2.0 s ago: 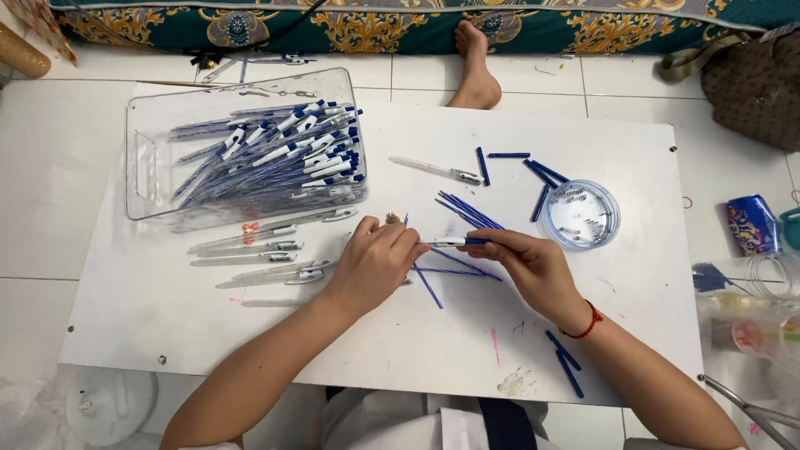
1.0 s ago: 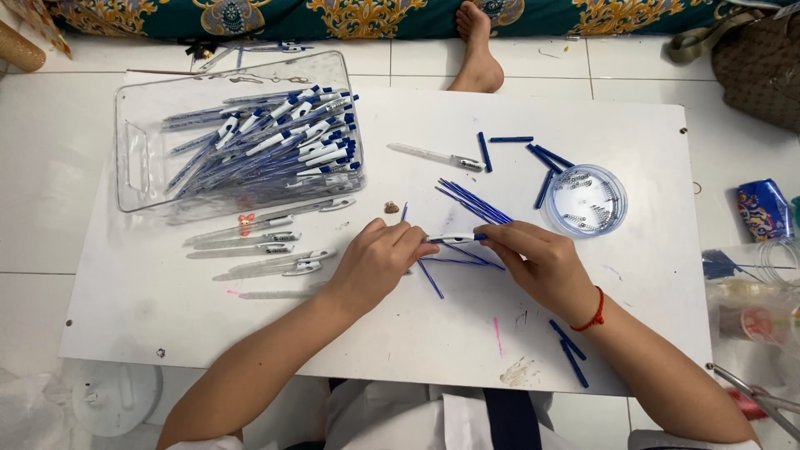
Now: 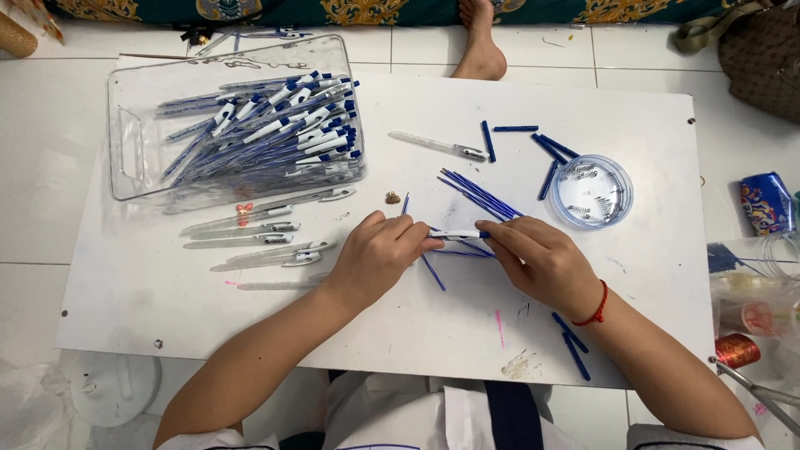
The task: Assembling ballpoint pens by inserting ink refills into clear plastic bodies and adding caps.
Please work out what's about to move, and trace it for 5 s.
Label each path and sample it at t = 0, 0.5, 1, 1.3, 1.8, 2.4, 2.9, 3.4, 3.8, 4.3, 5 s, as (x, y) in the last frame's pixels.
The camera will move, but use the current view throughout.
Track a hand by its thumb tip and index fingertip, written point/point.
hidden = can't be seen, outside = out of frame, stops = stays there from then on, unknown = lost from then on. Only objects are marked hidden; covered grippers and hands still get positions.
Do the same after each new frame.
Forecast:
clear pen with white clip and blue top: (434, 235) (298, 107) hidden hidden hidden hidden hidden hidden hidden hidden hidden
clear pen barrel with white clip: hidden (358, 269) (358, 269) (361, 263) (379, 250) (402, 242) (398, 239) (398, 239) (405, 245) (415, 273) (397, 243)
thin blue ink refill: (465, 244) (465, 244) (465, 244) (465, 244) (465, 244) (465, 244) (465, 244) (465, 244) (465, 244) (465, 244) (484, 241)
left hand: (438, 242)/(423, 234) (293, 142)/(294, 117) (417, 237)/(419, 234) (391, 269)/(395, 240) (411, 240)/(415, 238) (433, 240)/(437, 222) (429, 238)/(435, 217) (430, 238)/(437, 217) (442, 247)/(446, 226) (450, 278)/(454, 260) (435, 239)/(434, 227)
right hand: (493, 240)/(479, 223) (487, 229)/(472, 202) (493, 273)/(484, 270) (472, 285)/(463, 285) (563, 187)/(566, 173) (573, 184)/(573, 171) (575, 178)/(576, 169) (576, 163)/(575, 152) (472, 254)/(463, 242) (465, 281)/(466, 266) (467, 239)/(465, 232)

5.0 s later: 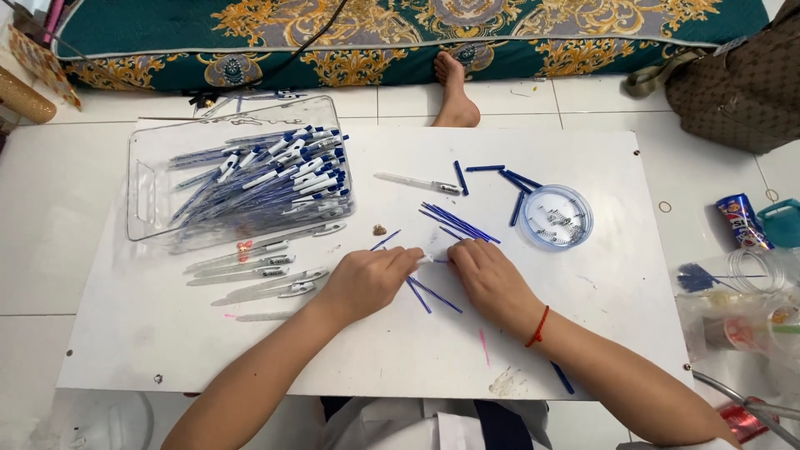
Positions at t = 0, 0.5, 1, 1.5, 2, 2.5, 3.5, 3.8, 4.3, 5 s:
clear pen barrel with white clip: (385, 267) (378, 263) (385, 261) (386, 268) (390, 277) (392, 279) (388, 267) (390, 275) (397, 282) (399, 276)
thin blue ink refill: (462, 262) (458, 254) (456, 253) (450, 259) (441, 268) hidden hidden hidden hidden hidden
short blue pen cap plunger: (516, 209) (516, 209) (516, 209) (516, 209) (516, 209) (515, 210) hidden hidden (460, 261) (449, 271)
round clear blue dish of springs: (555, 217) (555, 217) (555, 217) (555, 217) (555, 217) (556, 217) (561, 233) stops
left hand: (420, 264)/(419, 254) (409, 259)/(418, 241) (403, 262)/(434, 242) (409, 268)/(435, 249) (424, 273)/(429, 257) (409, 274)/(418, 263) (419, 264)/(419, 247) (423, 275)/(421, 260) (434, 280)/(429, 267) (425, 273)/(426, 254)
right hand: (449, 263)/(447, 258) (461, 258)/(446, 249) (463, 258)/(450, 249) (458, 262)/(447, 254) (468, 264)/(455, 238) (498, 221)/(486, 197) (446, 272)/(429, 244) (414, 325)/(378, 310) (455, 265)/(444, 234) (442, 277)/(434, 265)

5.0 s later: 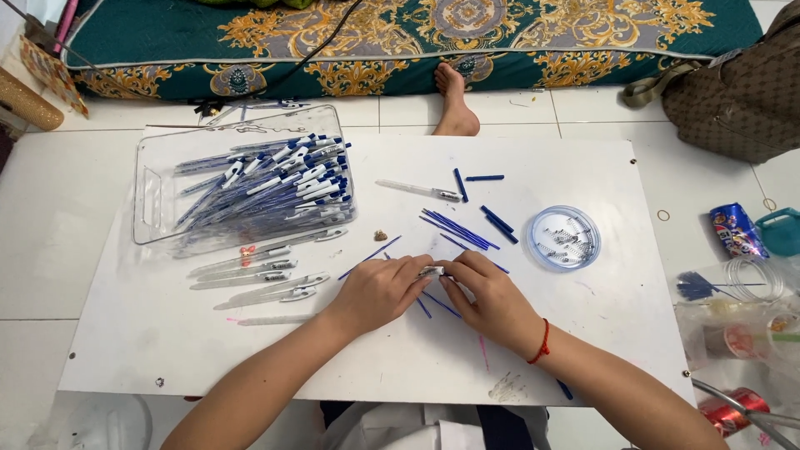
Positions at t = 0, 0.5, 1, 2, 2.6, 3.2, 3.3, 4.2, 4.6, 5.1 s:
clear pen barrel with white clip: (402, 279) (401, 276) (405, 283) (398, 260) (407, 263) (414, 276) (415, 274) (275, 169) hidden hidden
short blue pen cap plunger: (452, 275) (450, 269) (458, 284) (460, 251) (463, 267) (459, 278) (458, 275) hidden hidden hidden
left hand: (428, 277)/(430, 258) (431, 274)/(429, 257) (433, 285)/(430, 273) (423, 269)/(419, 243) (422, 269)/(417, 256) (430, 283)/(425, 270) (430, 284)/(427, 269) (289, 168)/(279, 150) (400, 241)/(404, 219) (405, 252)/(412, 224)
right hand: (445, 281)/(437, 269) (453, 273)/(440, 259) (452, 295)/(428, 257) (468, 254)/(460, 241) (463, 273)/(456, 263) (457, 286)/(465, 278) (457, 283)/(464, 275) (461, 261)/(449, 235) (479, 247)/(467, 228) (456, 227)/(447, 190)

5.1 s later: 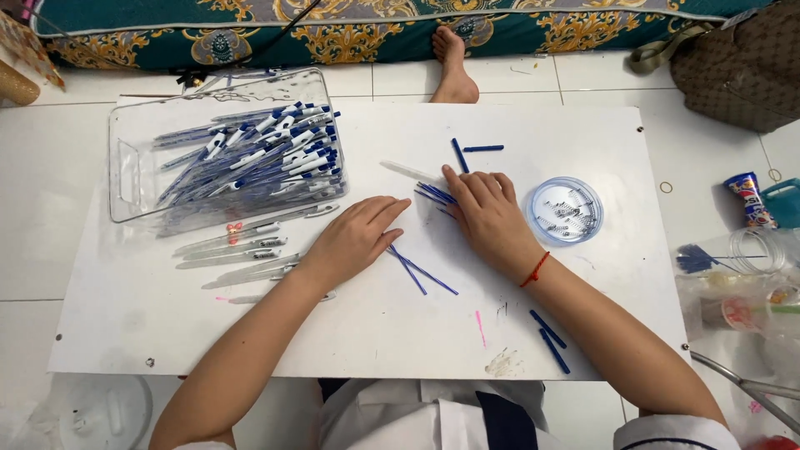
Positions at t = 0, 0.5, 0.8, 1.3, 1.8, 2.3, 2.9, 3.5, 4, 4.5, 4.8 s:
clear pen barrel with white clip: (422, 176) (437, 223) (438, 229) (424, 205) (423, 205) (424, 210) stops
left hand: (398, 230)/(405, 201) (404, 228)/(407, 203) (405, 226)/(407, 207) (394, 213)/(396, 204) stops
right hand: (452, 204)/(442, 165) (455, 226)/(446, 217) (454, 233)/(449, 226) (557, 205)/(559, 198) (561, 197)/(561, 198) (507, 194)/(497, 184) (488, 212)/(481, 201) stops

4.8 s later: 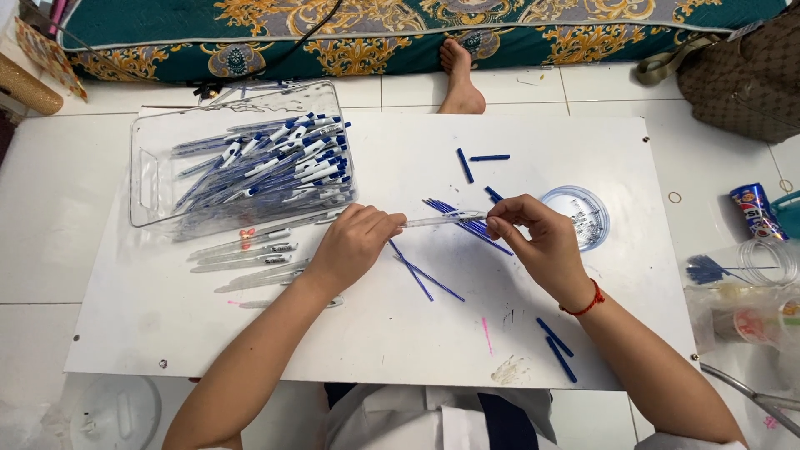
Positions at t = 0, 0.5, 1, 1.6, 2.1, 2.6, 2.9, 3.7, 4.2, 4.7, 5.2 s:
clear pen barrel with white clip: (434, 220) (433, 218) (433, 220) (432, 221) (432, 223) (450, 244) (461, 260) (437, 219) (409, 197) (415, 216) (428, 220)
thin blue ink refill: hidden hidden hidden hidden hidden hidden (454, 212) (469, 216) (495, 206) (491, 222) (484, 223)
left hand: (402, 227)/(405, 219) (402, 225)/(407, 217) (401, 225)/(408, 216) (398, 225)/(406, 215) (399, 225)/(406, 217) (411, 240)/(417, 235) (418, 256)/(427, 248) (399, 225)/(405, 221) (380, 206)/(383, 199) (389, 221)/(395, 213) (393, 220)/(400, 213)
right hand: (493, 222)/(490, 212) (492, 218)/(489, 208) (491, 221)/(489, 209) (488, 225)/(484, 213) (488, 226)/(484, 214) (478, 242)/(477, 234) (535, 247)/(469, 241) (480, 232)/(479, 226) (508, 211)/(501, 202) (497, 223)/(486, 221) (507, 224)/(498, 230)

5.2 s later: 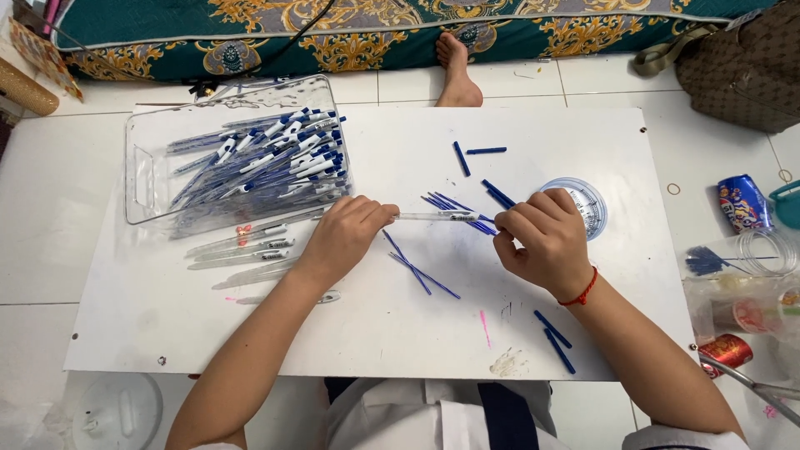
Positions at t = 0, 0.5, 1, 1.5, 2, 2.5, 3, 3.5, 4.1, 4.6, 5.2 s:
clear pen barrel with white clip: (426, 216) (435, 231) (393, 199) (416, 202) (417, 203) (432, 223) (425, 212) (430, 225) (435, 234) (391, 165) (272, 151)
thin blue ink refill: (481, 219) (450, 232) (391, 203) (408, 203) (408, 204) (422, 223) (415, 214) (420, 227) (426, 234) hidden hidden
short blue pen cap plunger: (499, 193) (499, 193) (499, 193) (500, 194) (487, 201) (485, 226) (483, 211) (478, 226) (476, 235) hidden hidden
left hand: (391, 217)/(398, 209) (399, 228)/(407, 223) (384, 211)/(397, 208) (385, 211)/(389, 204) (386, 211)/(390, 202) (394, 224)/(396, 213) (392, 217)/(394, 206) (398, 227)/(397, 219) (406, 238)/(409, 225) (353, 182)/(354, 179) (271, 155)/(272, 147)
right hand: (505, 219)/(496, 225) (491, 242)/(478, 240) (506, 210)/(506, 195) (504, 199)/(501, 195) (494, 203)/(487, 197) (485, 226)/(471, 203) (491, 211)/(488, 208) (483, 230)/(485, 226) (484, 242)/(490, 233) (491, 209)/(481, 196) (486, 209)/(475, 200)

